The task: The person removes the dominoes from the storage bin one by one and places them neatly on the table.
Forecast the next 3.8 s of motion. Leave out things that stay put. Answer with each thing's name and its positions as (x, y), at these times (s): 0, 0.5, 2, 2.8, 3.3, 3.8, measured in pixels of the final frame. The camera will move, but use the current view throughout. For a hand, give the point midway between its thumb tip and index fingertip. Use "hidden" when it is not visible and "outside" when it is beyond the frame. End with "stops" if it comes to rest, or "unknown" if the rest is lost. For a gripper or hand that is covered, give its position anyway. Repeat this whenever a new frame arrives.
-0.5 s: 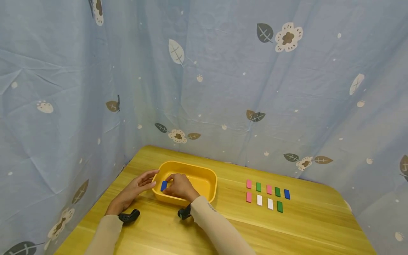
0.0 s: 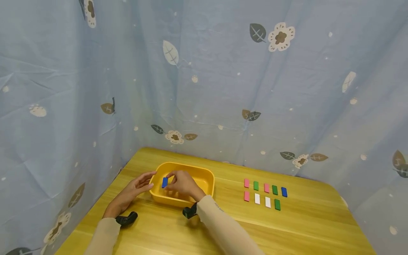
blue domino: (165, 183) (179, 181) (242, 185) (270, 194) (280, 198) (287, 202)
right hand: (163, 184) (177, 182) (240, 186) (269, 196) (279, 199) (285, 203)

